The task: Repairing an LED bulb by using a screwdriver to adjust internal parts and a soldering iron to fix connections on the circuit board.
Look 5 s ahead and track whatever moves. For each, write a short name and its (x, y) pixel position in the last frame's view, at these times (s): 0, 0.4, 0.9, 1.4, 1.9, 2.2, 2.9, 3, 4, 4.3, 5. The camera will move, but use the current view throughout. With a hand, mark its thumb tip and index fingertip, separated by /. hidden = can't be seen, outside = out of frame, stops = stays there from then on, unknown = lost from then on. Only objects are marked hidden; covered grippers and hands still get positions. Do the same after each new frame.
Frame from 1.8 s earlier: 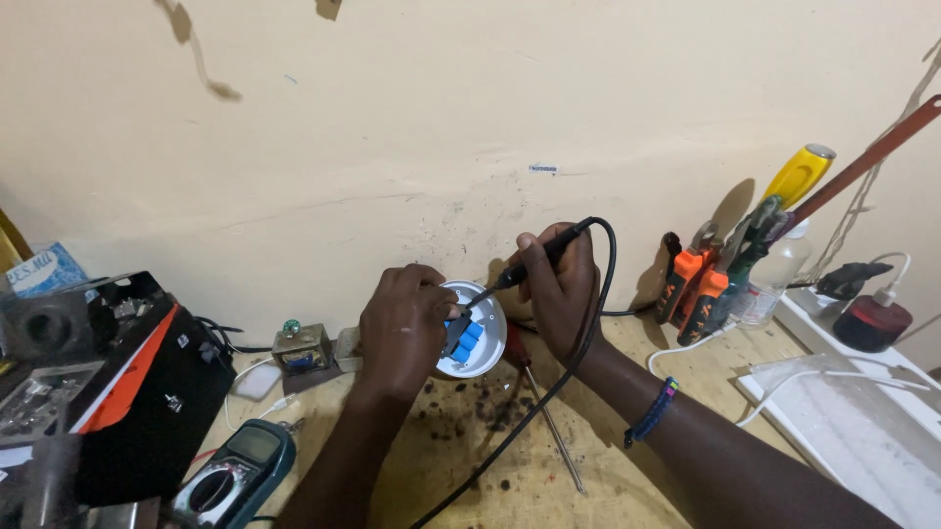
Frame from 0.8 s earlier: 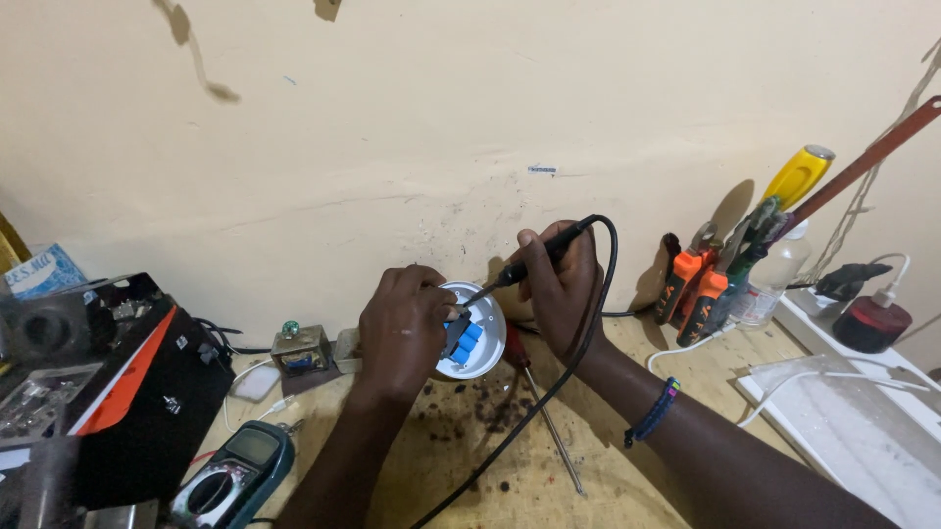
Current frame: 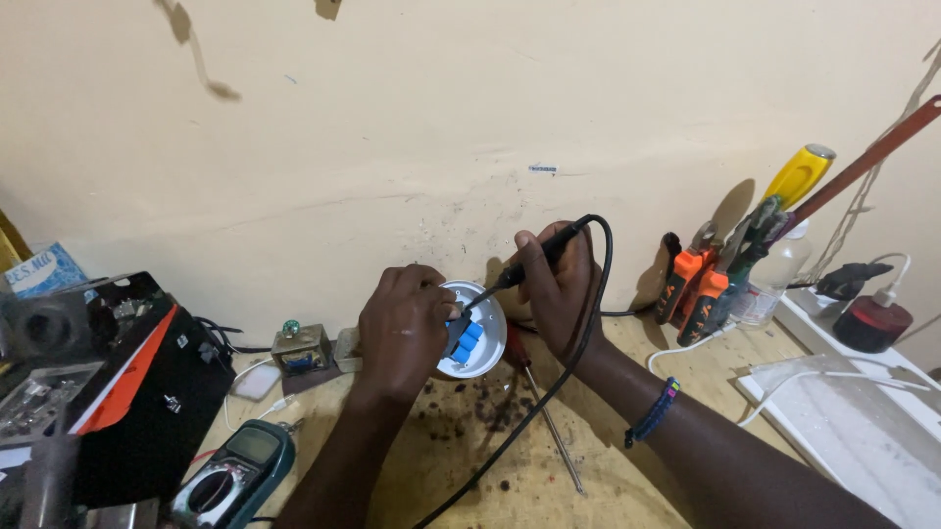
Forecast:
small thin metal strip: hidden hidden hidden hidden hidden hidden hidden hidden (448, 290) (439, 281) (425, 272)
left hand: (449, 305)/(450, 302) (451, 303)/(449, 302) (450, 303)/(448, 299) (451, 301)/(447, 299) (454, 301)/(447, 298) (452, 302)/(449, 300) (453, 301)/(448, 299) (453, 301)/(449, 299) (442, 286)/(442, 287) (430, 279)/(434, 280) (412, 273)/(416, 268)

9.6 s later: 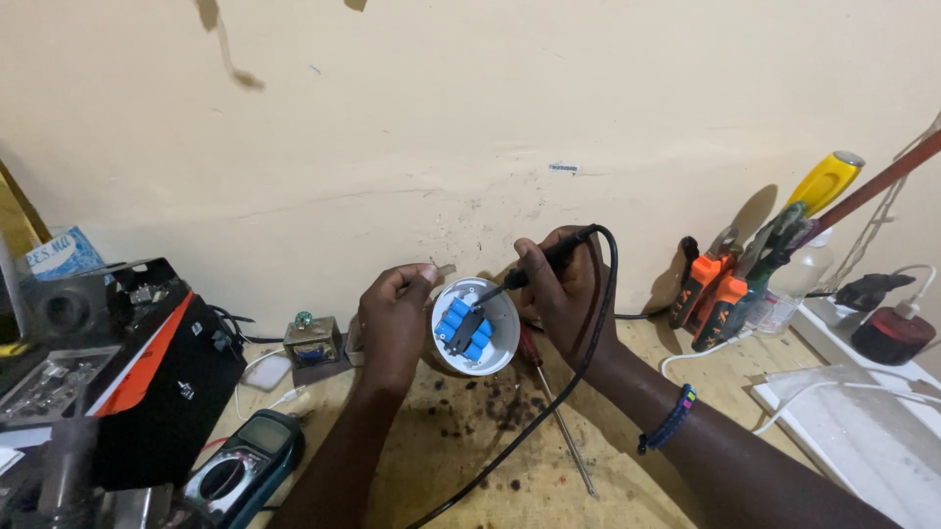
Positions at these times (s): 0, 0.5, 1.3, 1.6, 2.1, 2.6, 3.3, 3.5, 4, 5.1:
black corded soldering iron: (531, 269) (533, 268) (564, 241) (535, 157) (303, 167) (315, 174) (363, 135) (437, 181) (448, 198) (444, 194)
small thin metal strip: (444, 270) (443, 272) (432, 263) (414, 264) hidden hidden hidden (401, 353) stops
small transformer with green knob: (313, 341) (313, 341) (313, 341) (313, 341) (313, 341) (313, 341) (313, 341) (313, 341) (313, 341) (248, 315)
left hand: (433, 271)/(436, 268) (429, 271)/(435, 267) (418, 267)/(426, 263) (403, 271)/(410, 265) (401, 280)/(402, 286) (420, 285)/(426, 294) (396, 286)/(403, 298) (317, 278)/(321, 295) (399, 328)/(402, 336) (282, 292)/(283, 286)
right hand: (524, 245)/(539, 252) (528, 243)/(544, 250) (572, 194)/(576, 213) (545, 104)/(557, 125) (285, 141)/(303, 147) (299, 148)/(315, 158) (353, 118)/(363, 115) (432, 156)/(440, 170) (437, 179)/(442, 181) (436, 173)/(449, 173)

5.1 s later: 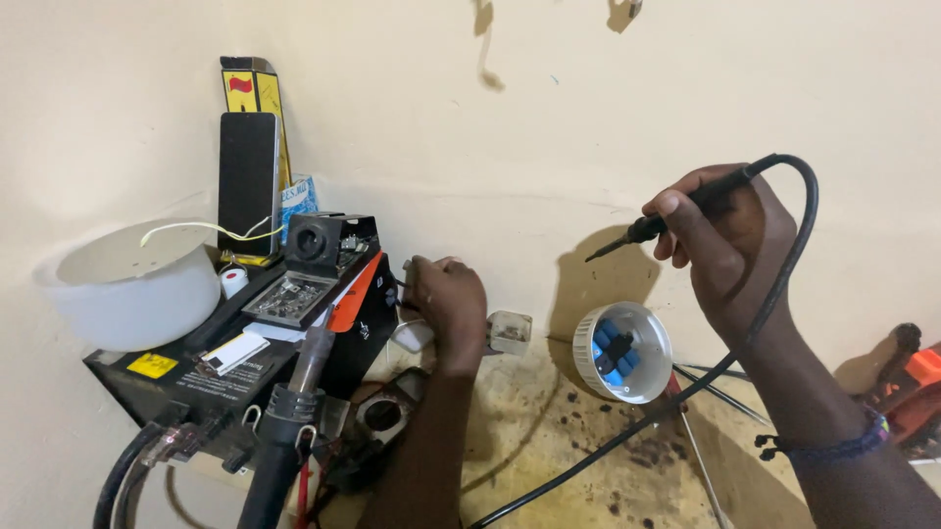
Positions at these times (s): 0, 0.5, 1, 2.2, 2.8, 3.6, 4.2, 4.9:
black corded soldering iron: (668, 215) (668, 215) (683, 211) (677, 213) (675, 211) (638, 242) (692, 222) (707, 225)
small transformer with green knob: (416, 282) hidden hidden (526, 338) (545, 352) stops
dark sandpaper piece: hidden hidden hidden hidden (476, 340) (495, 274) (560, 242) (571, 239)
left hand: (452, 269)/(453, 264) (477, 295)/(468, 281) (502, 283)/(469, 281) (530, 317)/(499, 312) (472, 315)/(457, 320) (486, 270)/(489, 265) (546, 259)/(554, 222) (586, 268)/(606, 238)
right hand: (669, 193)/(677, 196) (670, 194)/(678, 197) (678, 188)/(683, 197) (668, 193)/(671, 201) (676, 190)/(674, 192) (638, 232)/(635, 230) (702, 188)/(702, 201) (727, 190)/(722, 207)

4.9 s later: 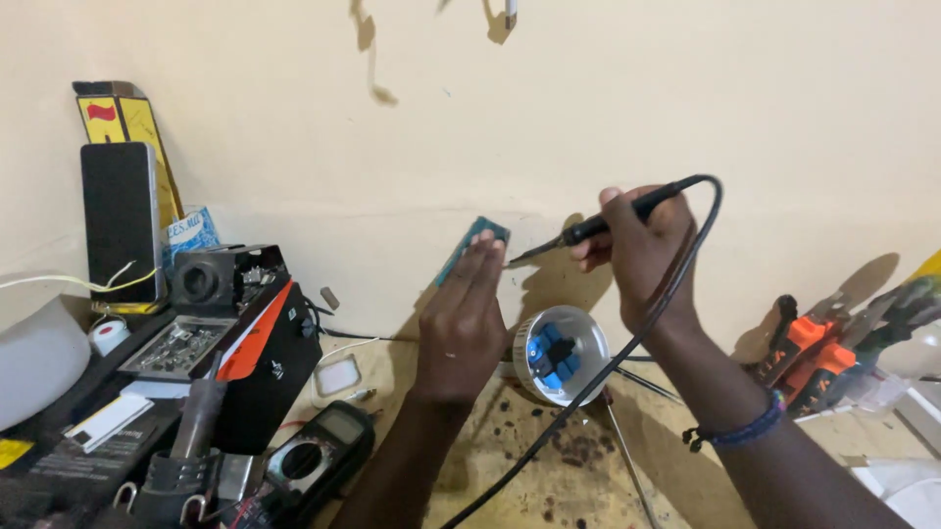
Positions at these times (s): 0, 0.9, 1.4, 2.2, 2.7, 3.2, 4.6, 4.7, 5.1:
black corded soldering iron: (595, 225) (568, 224) (576, 224) (599, 210) (579, 222) (568, 226) (612, 228) (594, 222) (588, 223)
dark sandpaper piece: (473, 250) (469, 271) (486, 275) (459, 258) (481, 269) (484, 270) (485, 278) (485, 278) (493, 285)
left hand: (491, 277)/(505, 246) (461, 292)/(450, 242) (470, 299)/(463, 246) (455, 293)/(449, 231) (468, 298)/(457, 242) (470, 295)/(459, 244) (467, 302)/(464, 250) (467, 301)/(466, 251) (476, 305)/(476, 252)
right hand: (607, 190)/(606, 206) (550, 220)/(573, 215) (567, 222)/(598, 206) (597, 194)/(623, 196) (562, 211)/(600, 205) (555, 219)/(589, 213) (583, 218)/(595, 224) (574, 213)/(588, 216) (576, 216)/(586, 217)

